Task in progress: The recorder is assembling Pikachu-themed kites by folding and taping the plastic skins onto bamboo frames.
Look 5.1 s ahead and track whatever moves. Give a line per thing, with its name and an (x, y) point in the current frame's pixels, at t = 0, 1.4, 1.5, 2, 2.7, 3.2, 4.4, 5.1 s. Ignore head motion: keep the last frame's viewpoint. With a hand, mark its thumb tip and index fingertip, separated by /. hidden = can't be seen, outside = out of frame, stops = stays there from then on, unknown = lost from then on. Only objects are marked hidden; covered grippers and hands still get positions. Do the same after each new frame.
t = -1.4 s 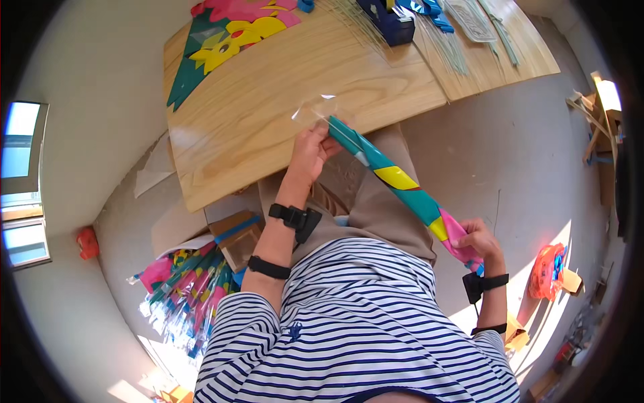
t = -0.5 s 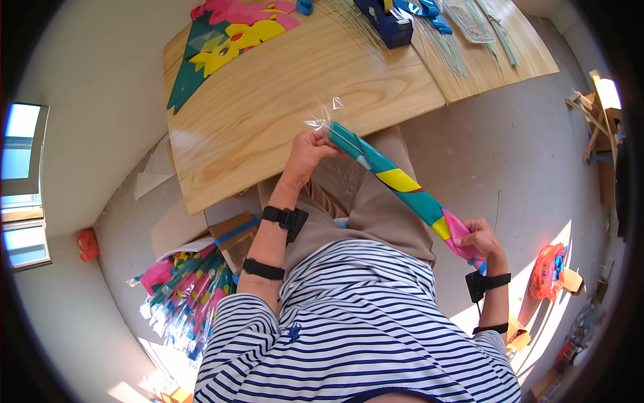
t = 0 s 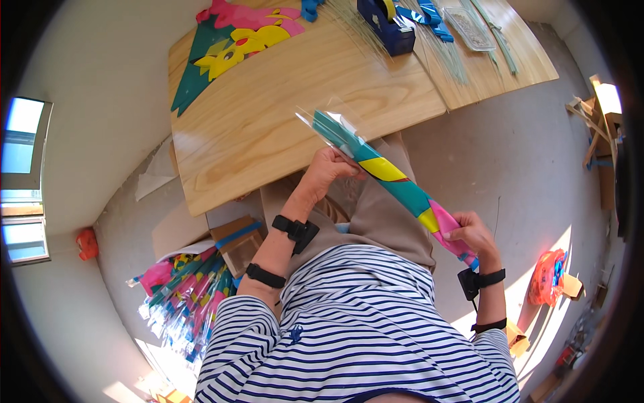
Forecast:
rolled Pikachu kite: (401, 187) (323, 153) (322, 155) (305, 146) (260, 119) (247, 110) (220, 105) (219, 106)
clear plastic sleeve: (337, 135) (302, 128) (302, 129) (308, 139) (265, 121) (254, 113) (228, 109) (227, 110)
left hand: (355, 171)/(361, 160) (307, 129)/(307, 124) (307, 130)/(307, 124) (309, 132)/(311, 127) (313, 131)/(314, 128) (295, 120)/(299, 118) (294, 151)/(291, 137) (294, 152)/(292, 138)
right hand: (445, 238)/(441, 227) (442, 230)/(435, 226) (446, 229)/(440, 229) (434, 209)/(431, 216) (379, 165)/(374, 168) (351, 148)/(352, 155) (308, 156)/(303, 157) (321, 159)/(315, 156)

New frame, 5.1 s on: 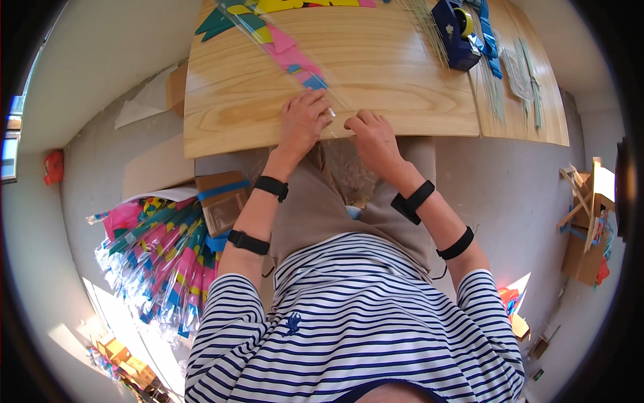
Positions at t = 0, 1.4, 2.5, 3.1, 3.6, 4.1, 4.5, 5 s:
rolled Pikachu kite: (270, 41) (270, 40) (279, 37) stops
clear plastic sleeve: (277, 49) (277, 48) (286, 45) (290, 49) stops
thin clear seal strip: (343, 130) (347, 134) (386, 157) (371, 166) (375, 164) (381, 166) (371, 162) (366, 159)
left hand: (327, 119)/(329, 105) (327, 120)/(330, 104) (324, 119)/(329, 107) (363, 168)/(367, 158) (363, 163)/(366, 158) (366, 165)/(367, 163) (365, 159)/(364, 157) (357, 157)/(361, 156)
right hand: (356, 136)/(351, 131) (360, 137)/(354, 132) (387, 179)/(388, 177) (378, 164)/(375, 165) (384, 163)/(383, 163) (393, 157)/(390, 156) (379, 164)/(376, 158) (376, 161)/(373, 157)

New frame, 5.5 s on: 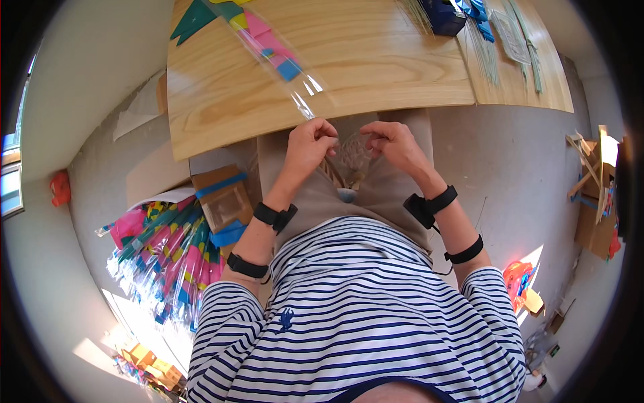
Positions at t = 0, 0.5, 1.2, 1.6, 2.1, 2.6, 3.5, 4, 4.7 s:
left hand: (333, 139)/(334, 137) (316, 138)/(316, 136) (294, 104)/(290, 83) (317, 131)/(306, 104) (304, 131)/(295, 109) (323, 135)/(309, 99) (306, 137)/(302, 123) (298, 127)/(294, 124) (323, 157)/(317, 122)
right hand: (377, 146)/(366, 139) (360, 133)/(360, 136) (322, 87)/(307, 72) (331, 81)/(324, 68) (325, 84)/(319, 75) (325, 86)/(320, 78) (335, 119)/(314, 103) (320, 104)/(320, 100) (319, 103)/(317, 98)

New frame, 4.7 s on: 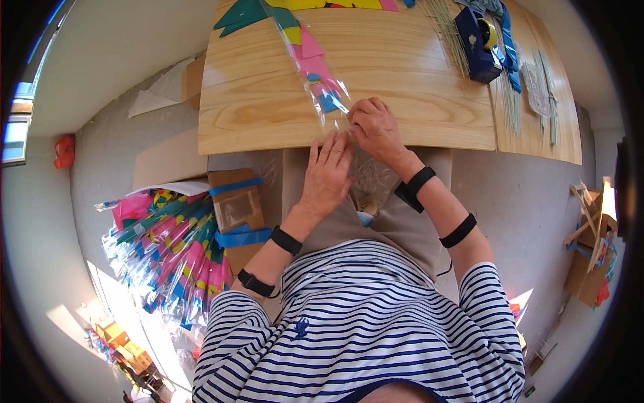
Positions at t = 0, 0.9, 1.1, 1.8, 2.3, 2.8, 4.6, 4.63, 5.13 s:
rolled Pikachu kite: (301, 44) (301, 44) (301, 44) (300, 42) (296, 52) (282, 90) hidden hidden hidden
clear plastic sleeve: (306, 54) (306, 54) (306, 54) (305, 52) (301, 61) (286, 101) hidden hidden hidden
Pikachu kite skin: (305, 2) (305, 2) (305, 2) (305, 2) (305, 2) (305, 2) (305, 2) (305, 2) outside
left hand: (349, 179)/(351, 144) (352, 169)/(354, 135) (352, 168)/(353, 136) (329, 172)/(331, 140) (338, 173)/(339, 149) (289, 128)/(289, 114) (161, 148)/(159, 137) (172, 128)/(169, 116) (228, 32)/(218, 33)
right hand: (355, 126)/(354, 121) (363, 123)/(363, 116) (359, 131)/(359, 112) (355, 155)/(356, 117) (363, 147)/(357, 136) (347, 209)/(345, 200) (362, 157)/(361, 150) (362, 156)/(360, 148) (367, 151)/(366, 143)

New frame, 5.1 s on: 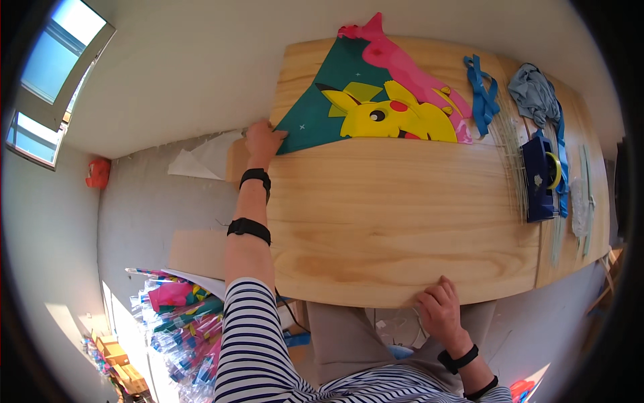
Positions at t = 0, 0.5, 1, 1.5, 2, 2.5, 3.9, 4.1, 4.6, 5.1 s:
Pikachu kite skin: (374, 104) (374, 104) (374, 104) (390, 131) (393, 153) (395, 152) (428, 194) (416, 209) (417, 237) (394, 219)
Pikachu kite skin: (372, 100) (367, 100) (368, 100) (396, 119) (398, 154) (397, 156) (368, 94) stops
left hand: (281, 134)/(269, 131) (283, 120)/(275, 114) (279, 108)/(274, 109) (333, 167)/(331, 163) (384, 255)/(388, 253) (350, 249)/(350, 235) (328, 130)/(324, 126) (333, 171)/(331, 167) (366, 210)/(359, 195) (318, 184)/(311, 177)
right hand: (421, 304)/(421, 299) (420, 298)/(421, 295) (419, 297)/(420, 295) (413, 259)/(415, 254) (398, 216)/(393, 213) (390, 227)/(388, 219) (448, 295)/(448, 284) (435, 308)/(433, 298) (452, 305)/(453, 294) (429, 285)/(440, 262)

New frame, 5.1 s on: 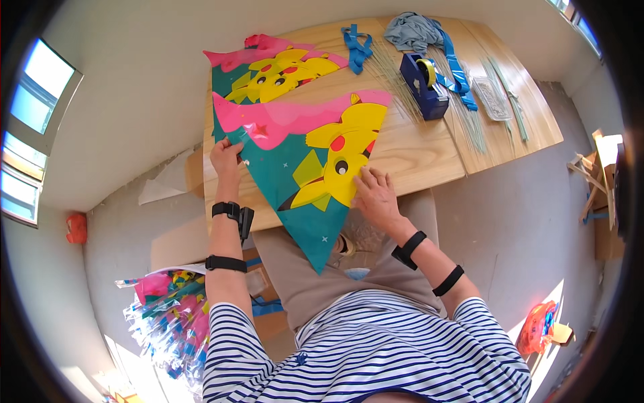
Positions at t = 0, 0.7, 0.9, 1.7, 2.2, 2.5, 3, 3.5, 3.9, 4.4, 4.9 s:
Pikachu kite skin: (314, 161) (341, 185) (337, 195) (327, 213) (339, 149) (340, 152) (340, 163) (348, 162) (331, 138) (329, 147) (316, 149)
left hand: (242, 142)/(237, 139) (339, 184)/(334, 166) (321, 178)/(315, 164) (274, 187)/(266, 182) (186, 160)/(180, 163) (189, 149)/(185, 151) (252, 158)/(231, 146) (279, 159)/(264, 147) (248, 93)/(249, 87) (333, 179)/(328, 155) (284, 133)/(278, 115)
right hand: (356, 202)/(356, 177) (333, 167)/(337, 164) (335, 181)/(340, 177) (337, 194)/(339, 197) (483, 148)/(480, 151) (483, 156)/(480, 160) (468, 175)/(465, 179) (407, 190)/(409, 166) (384, 205)/(387, 178) (347, 195)/(353, 170) (355, 226)/(357, 204)

